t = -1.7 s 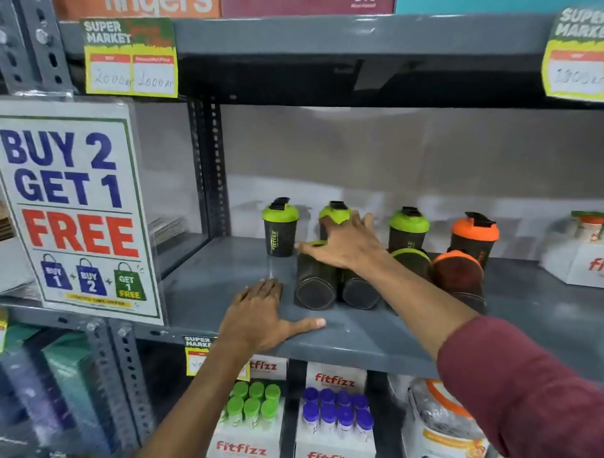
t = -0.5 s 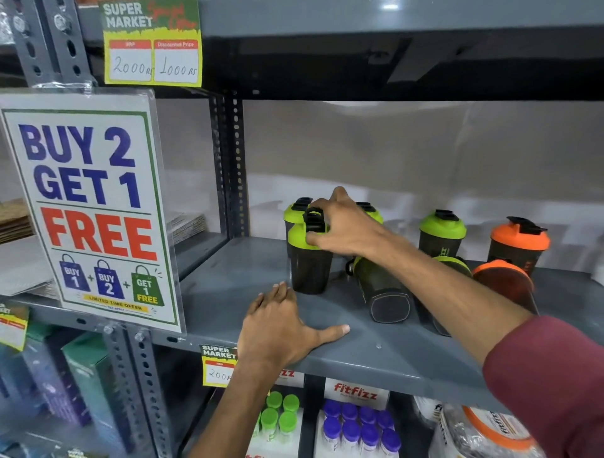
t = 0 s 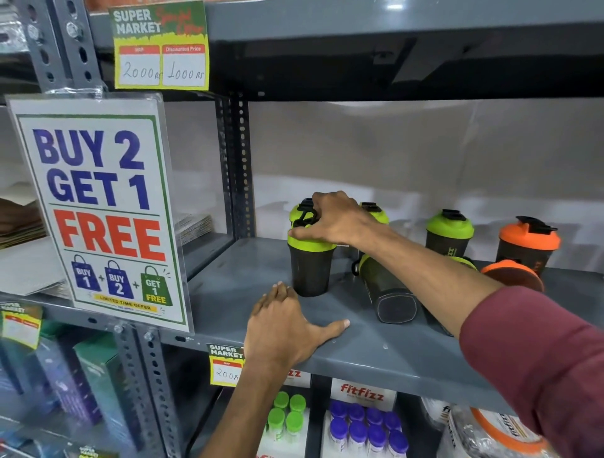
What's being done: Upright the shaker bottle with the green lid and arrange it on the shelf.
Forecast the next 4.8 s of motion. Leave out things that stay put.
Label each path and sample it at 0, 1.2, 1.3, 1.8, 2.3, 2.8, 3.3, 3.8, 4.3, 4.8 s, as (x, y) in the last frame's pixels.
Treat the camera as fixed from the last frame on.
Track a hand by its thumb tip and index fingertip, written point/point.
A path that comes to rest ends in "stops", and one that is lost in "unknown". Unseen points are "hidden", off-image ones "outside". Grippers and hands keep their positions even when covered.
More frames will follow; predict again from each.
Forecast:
black shaker bottle with green lid: (388, 288) (388, 288) (388, 288) (384, 282) (381, 267) (379, 265) stops
black shaker bottle with green lid: (451, 295) (451, 295) (451, 295) (451, 295) (451, 295) (451, 295) (451, 295) (489, 290) (474, 276) (464, 273)
left hand: (347, 322)/(294, 295) (341, 313)/(296, 304) (337, 310)/(297, 308) (356, 313)/(329, 311) (354, 313)/(330, 305) (354, 314)/(329, 301) (378, 326)/(351, 330) (455, 342)/(422, 323) (457, 341)/(423, 315) (458, 341)/(423, 311)
right hand: (287, 232)/(317, 216) (299, 197)/(311, 191) (328, 184)/(342, 190) (351, 266)/(362, 249) (369, 270)/(388, 234) (377, 237)/(383, 222) (424, 246)/(448, 234) (434, 260)/(452, 240) (448, 265)/(456, 229) (441, 239)/(449, 232)

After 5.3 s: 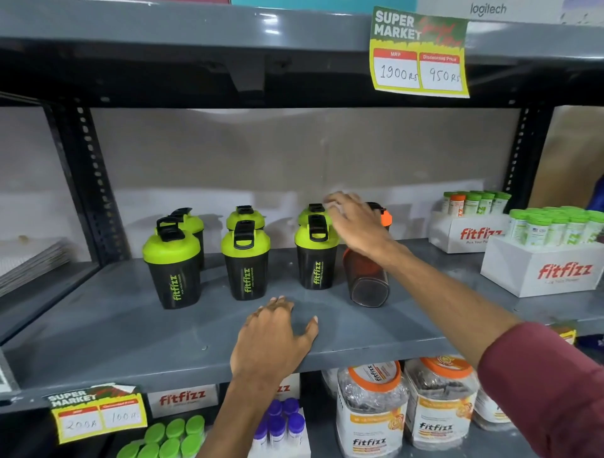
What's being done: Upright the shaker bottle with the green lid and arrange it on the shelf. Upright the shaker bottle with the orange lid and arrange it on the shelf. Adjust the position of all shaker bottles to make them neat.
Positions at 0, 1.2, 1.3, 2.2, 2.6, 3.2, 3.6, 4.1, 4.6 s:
black shaker bottle with green lid: (317, 254) (317, 254) (317, 254) (317, 254) (317, 254) (328, 254) (332, 256) stops
black shaker bottle with orange lid: (366, 275) (366, 275) (392, 251) stops
left hand: (317, 317)/(292, 301) (362, 318)/(342, 297) (361, 318)/(341, 296) (362, 316)/(338, 294) (348, 273)/(290, 270) (352, 273)/(303, 269) (361, 275)/(305, 272) (196, 279)/(132, 287) (199, 277)/(142, 288)
right hand: (330, 208)/(326, 204) (368, 215)/(391, 195) (356, 229)/(380, 212) (365, 237)/(369, 218) (366, 273)/(414, 251) (368, 274)/(401, 258) (363, 282)/(418, 247) (226, 285)/(270, 251) (222, 278)/(274, 265)

